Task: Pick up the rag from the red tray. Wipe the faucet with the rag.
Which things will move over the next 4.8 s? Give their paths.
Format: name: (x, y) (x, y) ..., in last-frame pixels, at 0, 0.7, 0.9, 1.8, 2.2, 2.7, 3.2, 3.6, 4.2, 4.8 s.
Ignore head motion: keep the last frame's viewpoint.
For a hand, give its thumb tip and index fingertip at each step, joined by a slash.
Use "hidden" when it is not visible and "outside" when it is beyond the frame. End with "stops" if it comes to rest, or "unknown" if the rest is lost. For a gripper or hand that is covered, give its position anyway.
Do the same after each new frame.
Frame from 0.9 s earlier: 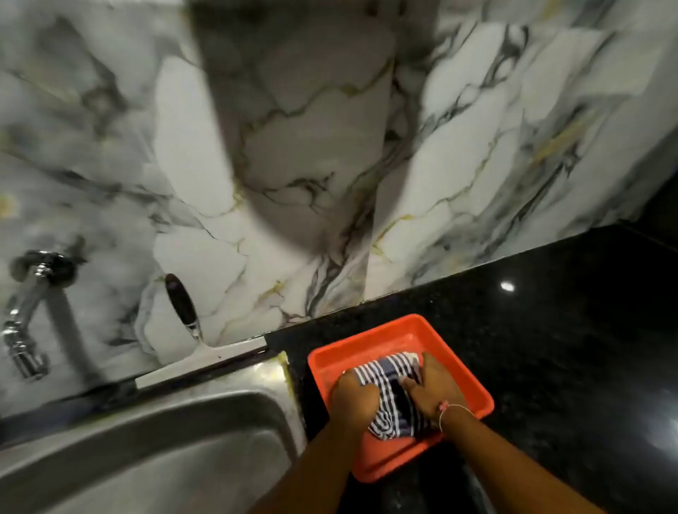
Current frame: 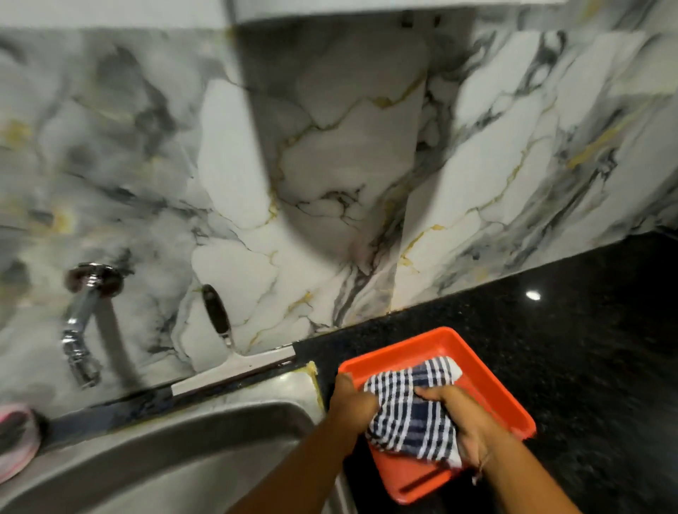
navy and white checkered rag: (414, 411) (112, 287) (77, 333) (94, 285) (79, 324) (82, 367) (114, 359) (93, 331) (93, 308) (87, 335)
left hand: (373, 405)/(365, 378) outside/(22, 148) (9, 202)/(27, 149) (6, 201)/(17, 145) (6, 201)/(19, 146) (6, 199)/(20, 147) (4, 199)/(18, 146) stops
right hand: (411, 399)/(399, 401) (92, 295)/(89, 301) (101, 289)/(67, 314) (23, 345)/(69, 318) (81, 283)/(49, 309) (72, 322)/(65, 339) (93, 332)/(96, 342) (54, 408)/(60, 378) (39, 385)/(88, 361) (106, 290)/(65, 314)

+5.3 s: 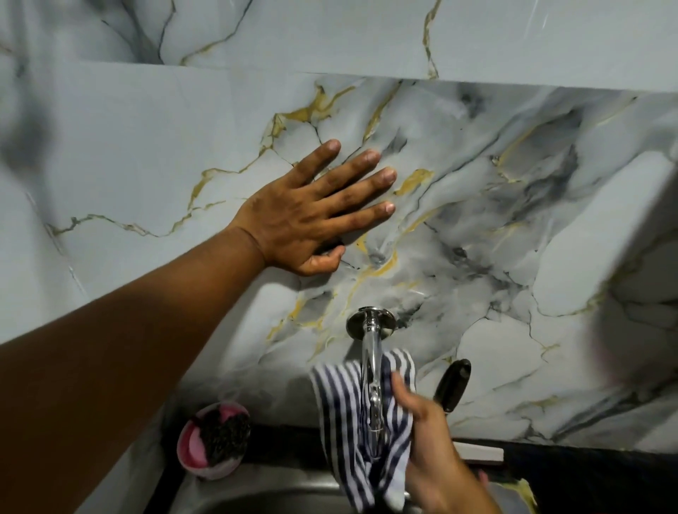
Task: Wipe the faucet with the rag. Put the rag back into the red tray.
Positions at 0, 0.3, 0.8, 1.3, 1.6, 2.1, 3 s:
navy and white checkered rag: (362, 429) (377, 346) (381, 359) (361, 447) outside outside outside
left hand: (350, 231)/(389, 184) (348, 231)/(392, 184) (345, 231)/(390, 185) (351, 235)/(395, 187) (351, 241)/(390, 188) outside outside
right hand: (386, 379)/(351, 387) (314, 377)/(328, 341) (354, 367)/(358, 341) (372, 395)/(342, 403) (435, 474)/(399, 477) outside outside

